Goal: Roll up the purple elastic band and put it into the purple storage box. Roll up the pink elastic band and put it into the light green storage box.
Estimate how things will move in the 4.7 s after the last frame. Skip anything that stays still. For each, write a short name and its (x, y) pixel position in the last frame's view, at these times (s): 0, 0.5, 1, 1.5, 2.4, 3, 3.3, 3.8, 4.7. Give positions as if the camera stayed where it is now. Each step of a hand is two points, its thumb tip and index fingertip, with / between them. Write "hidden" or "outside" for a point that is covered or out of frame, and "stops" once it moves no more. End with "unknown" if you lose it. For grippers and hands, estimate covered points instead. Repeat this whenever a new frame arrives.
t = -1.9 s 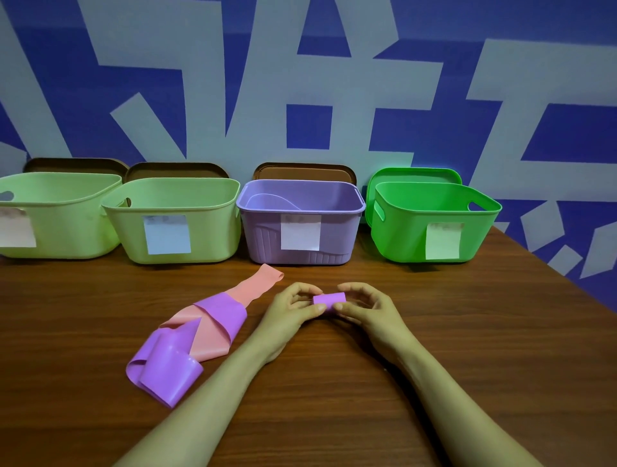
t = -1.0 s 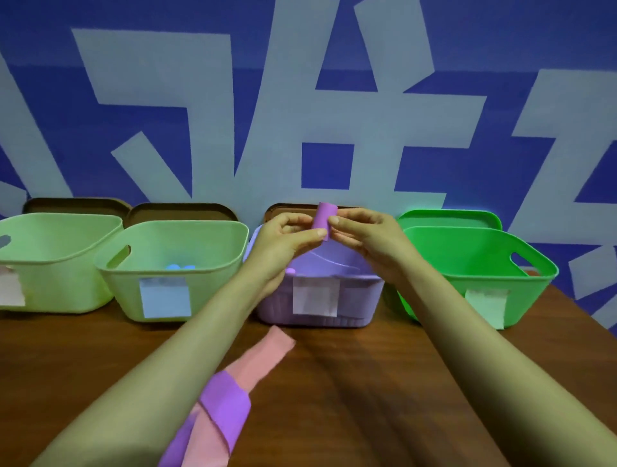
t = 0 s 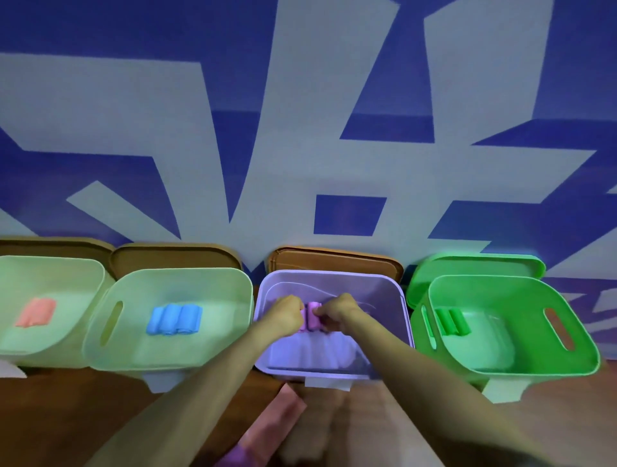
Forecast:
purple elastic band: (313, 316) (312, 317) (313, 316) (312, 362) hidden hidden hidden hidden hidden
pink elastic band: (267, 429) (267, 429) (267, 429) (267, 429) outside outside outside (326, 435) (358, 434)
purple elastic band: (234, 458) (234, 458) (234, 458) (234, 458) outside outside outside outside outside
left hand: (294, 312)/(298, 318) (295, 317)/(296, 326) (294, 313)/(301, 316) (242, 348)/(244, 341) outside outside outside outside/(267, 444) outside
right hand: (313, 315)/(320, 315) (307, 316)/(315, 318) (312, 313)/(319, 314) (314, 336)/(314, 336) outside outside outside (449, 447)/(438, 453) (540, 456)/outside

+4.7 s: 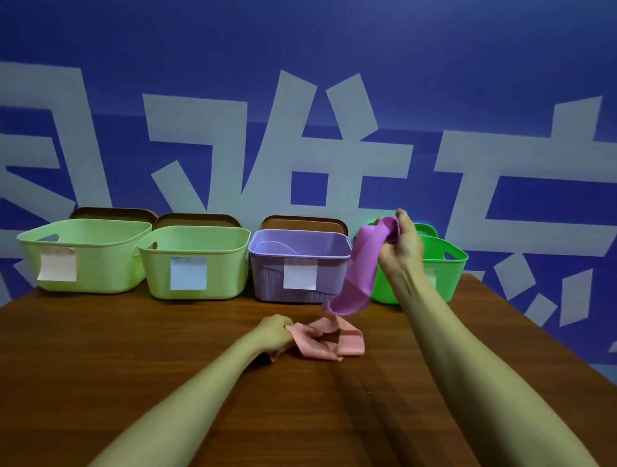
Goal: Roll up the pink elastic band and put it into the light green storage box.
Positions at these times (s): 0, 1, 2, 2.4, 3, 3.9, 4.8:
pink elastic band: (325, 339) (320, 282) (315, 295) (322, 269) (337, 289) (323, 401) (322, 405)
purple elastic band: (363, 265) (373, 332) stops
left hand: (290, 333)/(294, 335) (308, 254)/(308, 252) (324, 233)/(331, 232) (335, 216)/(341, 214) (341, 284)/(344, 278) (310, 341)/(286, 321) (319, 309)/(322, 310)
right hand: (393, 212)/(393, 212) (334, 252)/(328, 255) (337, 243)/(342, 235) (344, 207)/(348, 211) (352, 219)/(358, 222) (318, 318)/(323, 319) (328, 317)/(325, 312)

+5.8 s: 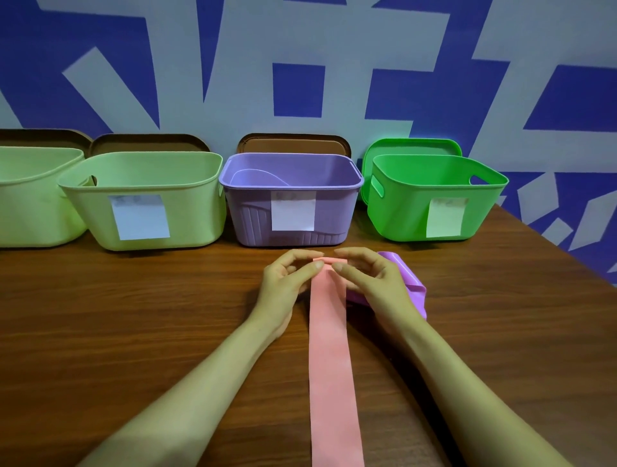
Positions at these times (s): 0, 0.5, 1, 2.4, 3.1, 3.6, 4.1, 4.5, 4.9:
pink elastic band: (332, 351) (333, 354) (332, 353) (335, 341) (334, 332) (328, 306) (300, 304) (293, 344) (290, 340)
left hand: (320, 264)/(323, 254) (326, 263)/(330, 262) (327, 266)/(326, 258) (331, 267)/(329, 266) (329, 275)/(325, 258) (319, 255)/(323, 249) (289, 251)/(294, 235) (289, 291)/(291, 281) (288, 288)/(292, 278)
right hand: (334, 264)/(332, 255) (336, 271)/(334, 262) (336, 264)/(332, 263) (333, 277)/(334, 265) (338, 266)/(335, 267) (335, 262)/(336, 249) (306, 247)/(308, 247) (296, 293)/(296, 283) (294, 295)/(297, 274)

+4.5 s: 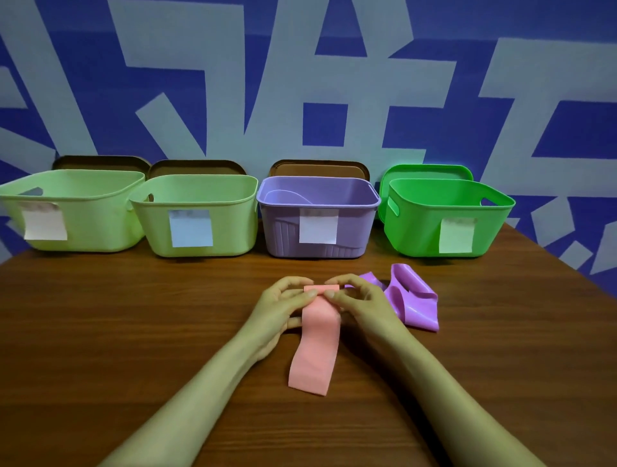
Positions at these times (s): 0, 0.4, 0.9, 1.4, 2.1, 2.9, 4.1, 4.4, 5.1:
pink elastic band: (318, 337) (316, 331) (326, 321) (323, 315) (329, 311) (328, 312) (325, 308) (325, 299) (323, 300)
left hand: (315, 292)/(317, 284) (316, 288)/(319, 281) (325, 294)/(326, 280) (320, 287)/(324, 279) (326, 293)/(330, 284) (334, 304)/(337, 292) (329, 304)/(331, 288) (330, 311)/(327, 294) (320, 311)/(322, 300)
right hand: (322, 293)/(322, 285) (321, 294)/(324, 276) (332, 282)/(329, 274) (333, 298)/(332, 265) (335, 299)/(333, 282) (334, 282)/(329, 289) (333, 295)/(329, 296) (331, 301)/(328, 291) (323, 309)/(322, 293)

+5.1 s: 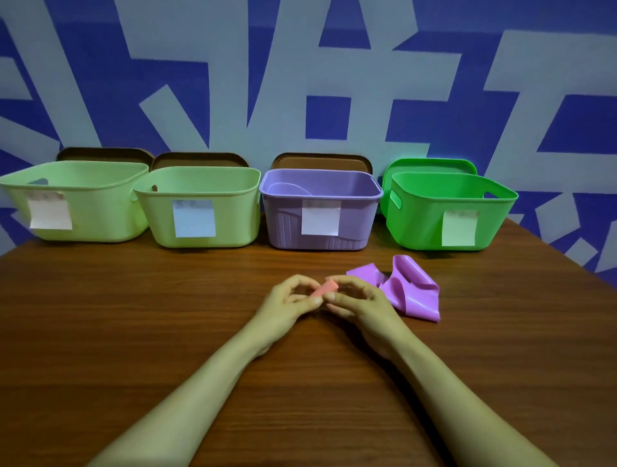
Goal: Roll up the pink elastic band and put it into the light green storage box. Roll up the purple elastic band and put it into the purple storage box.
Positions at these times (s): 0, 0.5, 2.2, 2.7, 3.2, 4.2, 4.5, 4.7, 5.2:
pink elastic band: (325, 290) (324, 260) (87, 193) (85, 195) (83, 196) (90, 194) (90, 194) hidden hidden
purple elastic band: (404, 287) (404, 287) (404, 287) (404, 287) (404, 287) (404, 287) (404, 287) (404, 287) (384, 303)
left hand: (322, 301)/(324, 290) (318, 263)/(328, 259) unknown
right hand: (324, 299)/(324, 283) (332, 269)/(328, 263) (95, 204)/(93, 197) unknown

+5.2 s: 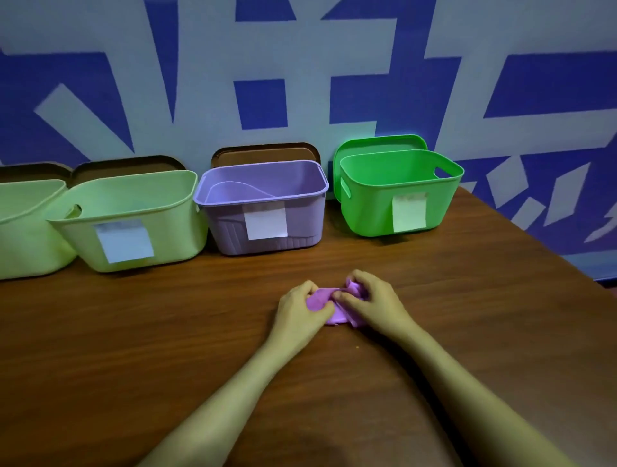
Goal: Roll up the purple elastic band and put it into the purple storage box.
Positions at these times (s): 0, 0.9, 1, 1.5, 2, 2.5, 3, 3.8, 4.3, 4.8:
purple elastic band: (336, 304) (305, 199) (307, 211) (293, 189) (303, 207) (318, 203) (317, 202) (312, 212) (371, 222) (369, 243)
left hand: (329, 305)/(321, 305) (250, 182)/(266, 191) (275, 190)/(275, 203) (240, 240)/(246, 235) (226, 194)/(238, 229) (261, 258)/(248, 224) (231, 224)/(234, 233) (263, 228)/(272, 247) (296, 248)/(295, 214) (311, 275)/(303, 271)
right hand: (335, 293)/(348, 294) (364, 130)/(365, 128) (348, 128)/(349, 127) (352, 124)/(350, 121) (375, 155)/(366, 152) (390, 144)/(388, 148) (380, 147)/(380, 153) (347, 145)/(333, 124) (345, 176)/(327, 175) (406, 138)/(368, 128)

